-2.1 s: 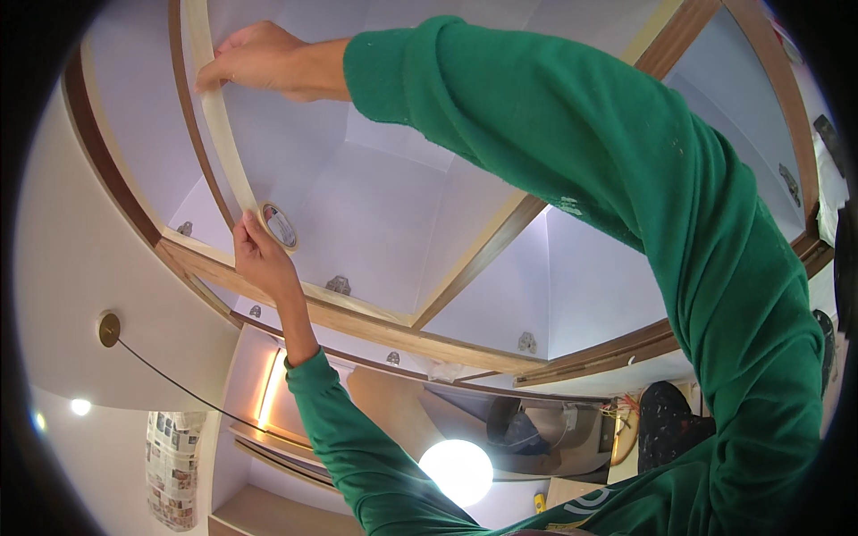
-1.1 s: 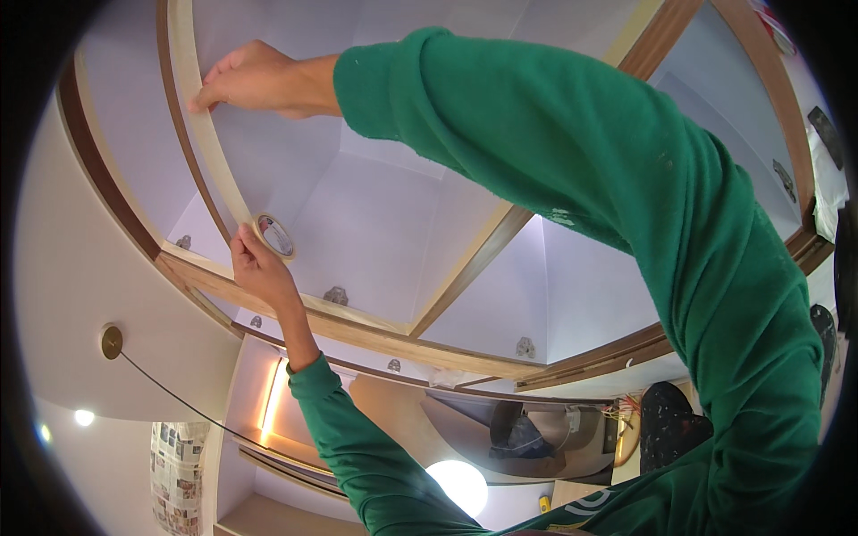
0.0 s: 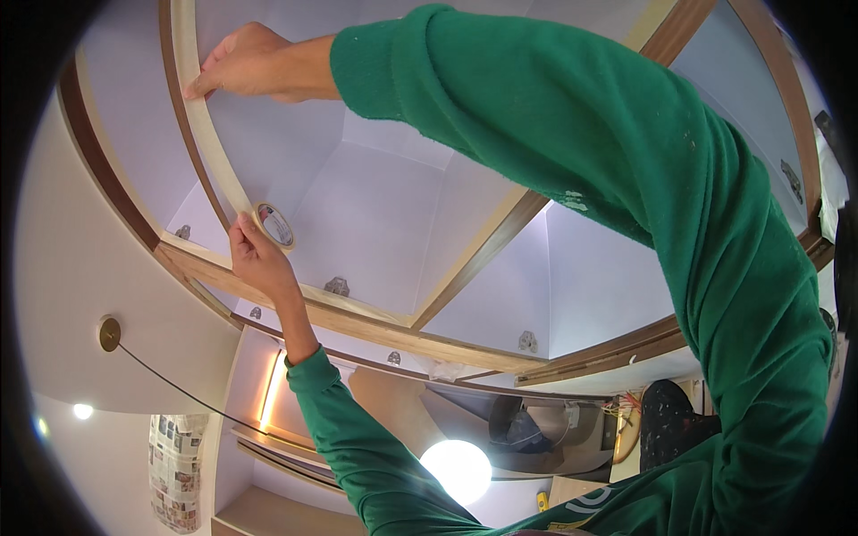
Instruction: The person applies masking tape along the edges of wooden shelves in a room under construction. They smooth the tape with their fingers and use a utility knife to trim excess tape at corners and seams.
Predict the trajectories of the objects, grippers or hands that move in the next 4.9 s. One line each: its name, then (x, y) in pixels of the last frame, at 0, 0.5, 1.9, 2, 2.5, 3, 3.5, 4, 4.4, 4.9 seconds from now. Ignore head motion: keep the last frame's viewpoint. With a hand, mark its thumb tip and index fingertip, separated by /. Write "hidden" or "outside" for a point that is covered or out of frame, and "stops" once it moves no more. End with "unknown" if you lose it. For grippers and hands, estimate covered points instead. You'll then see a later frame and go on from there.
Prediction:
left hand: (242, 215)/(256, 212) (237, 216)/(252, 215) (233, 195)/(250, 192) (241, 209)/(256, 205) (240, 205)/(252, 202) (234, 210)/(245, 211) (235, 213)/(244, 214) (232, 212)/(241, 213) (232, 213)/(243, 213) (235, 214)/(248, 215)
right hand: (185, 104)/(206, 90) (188, 102)/(223, 78) unknown

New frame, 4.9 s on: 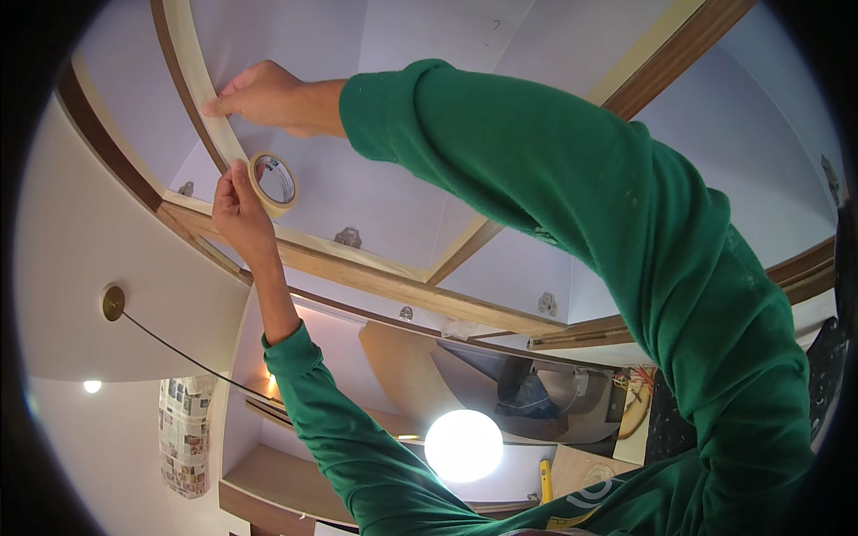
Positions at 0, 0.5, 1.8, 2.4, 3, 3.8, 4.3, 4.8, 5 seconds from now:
roll of beige masking tape: (272, 182) (270, 183) (272, 178) (269, 183) (268, 185) (280, 168) (294, 160) stops
left hand: (237, 163)/(252, 164) (236, 162)/(251, 164) (236, 155)/(249, 157) (227, 155)/(247, 160) (228, 154)/(244, 160) (233, 145)/(251, 148) (247, 139)/(255, 149) stops
right hand: (203, 115)/(221, 113) (201, 114)/(219, 112) (210, 123)/(244, 115) (238, 139)/(246, 128) (246, 139)/(255, 126) (248, 122)/(246, 85) (174, 126)/(208, 106) (173, 1)/outside (186, 63)/(222, 54)

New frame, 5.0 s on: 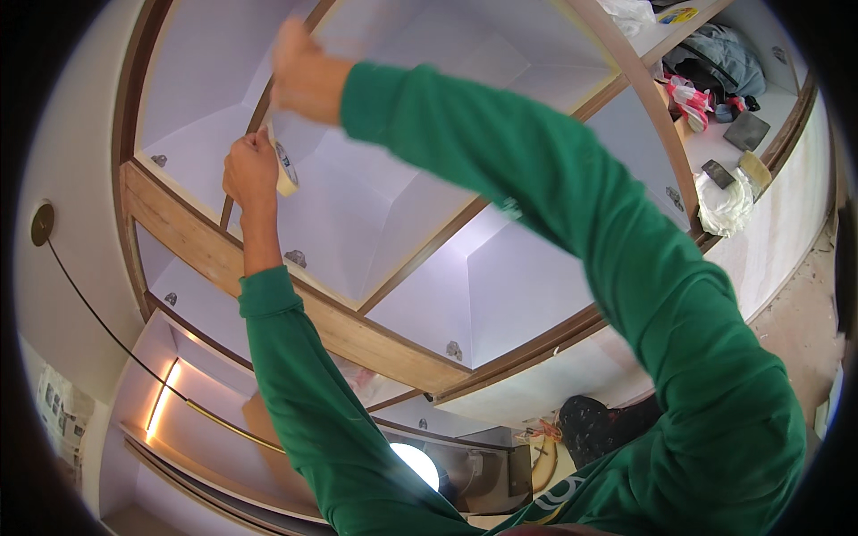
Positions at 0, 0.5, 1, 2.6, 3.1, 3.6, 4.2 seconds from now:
roll of beige masking tape: (286, 169) (282, 174) (280, 169) (269, 177) (253, 193) (261, 148) (280, 171)
right hand: (290, 40)/(295, 56) outside (270, 200)/(284, 196) (277, 150)/(285, 149) (261, 165)/(273, 157) (260, 164)/(268, 150) (270, 192)/(271, 150)

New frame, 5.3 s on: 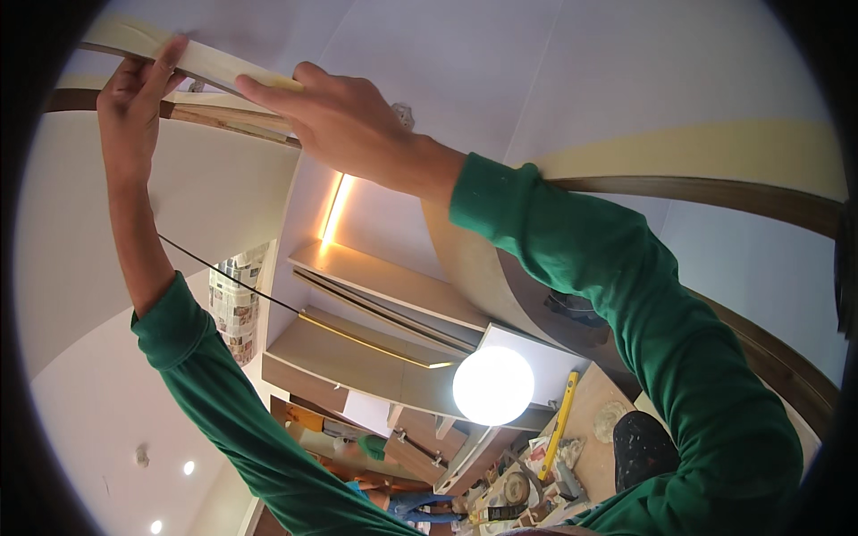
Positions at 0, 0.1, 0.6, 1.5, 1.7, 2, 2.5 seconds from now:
roll of beige masking tape: (286, 86) (266, 95) (259, 90) stops
right hand: (294, 124)/(244, 99) (283, 120)/(237, 96) (274, 124)/(230, 95) (264, 118)/(224, 95) (272, 122)/(228, 93) (266, 119)/(224, 95) (264, 123)/(223, 99)

